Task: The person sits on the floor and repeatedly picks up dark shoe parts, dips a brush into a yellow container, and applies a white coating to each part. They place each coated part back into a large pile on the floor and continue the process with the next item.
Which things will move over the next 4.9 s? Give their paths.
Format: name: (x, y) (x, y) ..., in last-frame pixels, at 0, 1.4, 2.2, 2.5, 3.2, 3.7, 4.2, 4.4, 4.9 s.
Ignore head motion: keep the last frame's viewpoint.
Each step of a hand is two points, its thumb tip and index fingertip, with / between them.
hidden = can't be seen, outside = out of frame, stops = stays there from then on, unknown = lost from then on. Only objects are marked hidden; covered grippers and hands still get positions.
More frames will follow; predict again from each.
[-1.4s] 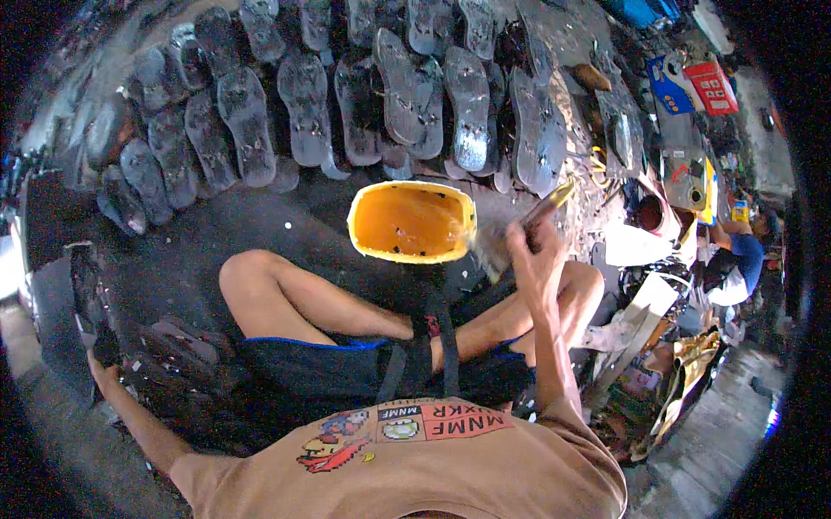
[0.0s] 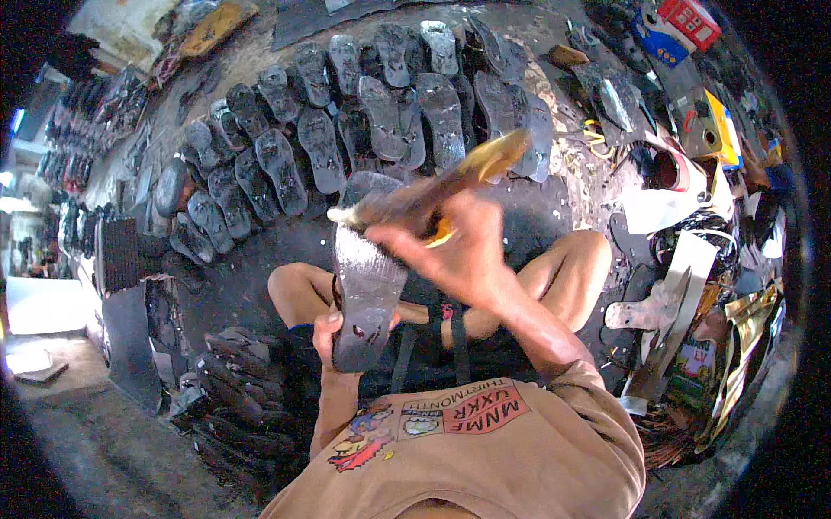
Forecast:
wooden-handled paintbrush: (428, 193) (490, 168) (530, 167) (571, 165) (432, 217) (480, 238) (395, 225) (395, 179) (445, 171)
dark flip-flop sandal: (367, 272) (387, 215) (328, 130) stops
dark flip-flop sandal: hidden hidden hidden hidden (168, 346) (237, 271) (361, 270) (371, 283) (368, 277)
left hand: (317, 311)/(373, 295) (349, 243)/(382, 221) (323, 140)/(315, 136) (253, 217)/(247, 209) (178, 380)/(180, 389) (259, 333)/(247, 320) (325, 298)/(363, 274) (332, 313)/(373, 300) (319, 316)/(363, 286)
right hand: (395, 197)/(414, 174) (426, 206)/(440, 196) (498, 170)/(508, 170) (546, 159)/(558, 164) (439, 219)/(442, 205) (486, 223)/(483, 223) (388, 242)/(395, 216) (369, 233)/(377, 209) (406, 206)/(425, 185)

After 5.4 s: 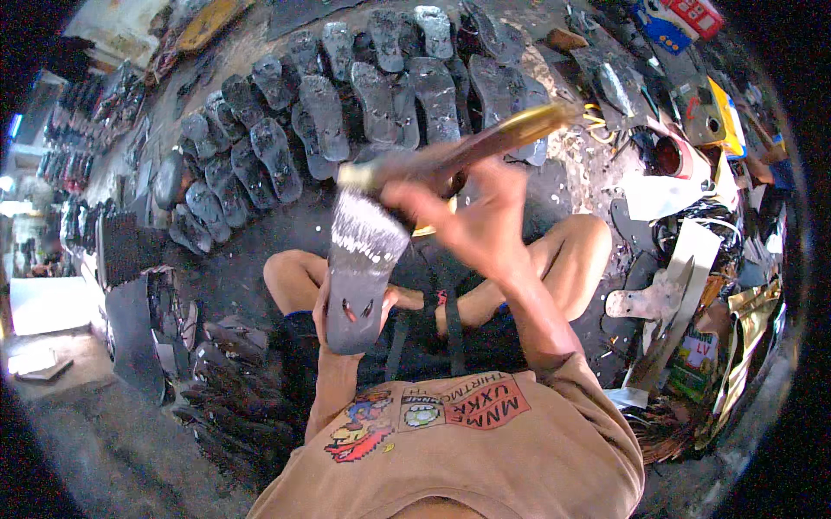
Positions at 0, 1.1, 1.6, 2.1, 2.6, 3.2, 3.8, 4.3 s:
wooden-handled paintbrush: (454, 154) (493, 141) (546, 135) (518, 184) (475, 173) (509, 177) (492, 161) (399, 202)
dark flip-flop sandal: (364, 259) (378, 201) (307, 194) (290, 141) stops
dark flip-flop sandal: hidden hidden hidden hidden hidden (181, 278) (311, 266) (347, 262)
left hand: (310, 281)/(348, 248) (352, 232)/(361, 200) (293, 225)/(296, 222) (277, 166)/(280, 163) (190, 334)/(178, 336) (228, 338)/(197, 314) (297, 302)/(320, 283) (312, 296)/(359, 275)
right hand: (398, 208)/(415, 179) (414, 193)/(427, 184) (498, 139)/(510, 138) (486, 190)/(504, 188) (472, 184)/(486, 174) (496, 177)/(504, 180) (466, 173)/(473, 167) (364, 224)/(377, 204)

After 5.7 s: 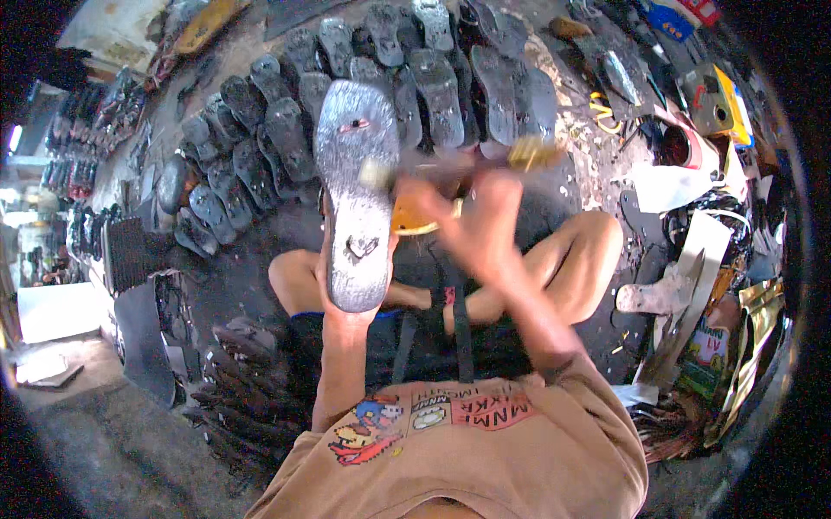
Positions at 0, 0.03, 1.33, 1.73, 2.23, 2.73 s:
wooden-handled paintbrush: (461, 163) (468, 144) (497, 169) (516, 152) (468, 171) (512, 164)
dark flip-flop sandal: (357, 195) (358, 198) (251, 159) stops
left hand: (326, 233)/(345, 204) (329, 235)/(347, 205) (246, 166)/(248, 159) (184, 376)/(184, 379) (182, 415)/(181, 419) (331, 325)/(325, 302)
right hand: (400, 203)/(415, 198) (413, 158)/(428, 164) (464, 180)/(479, 166) (523, 153)/(544, 146) (461, 172)/(469, 168) (525, 149)/(512, 150)

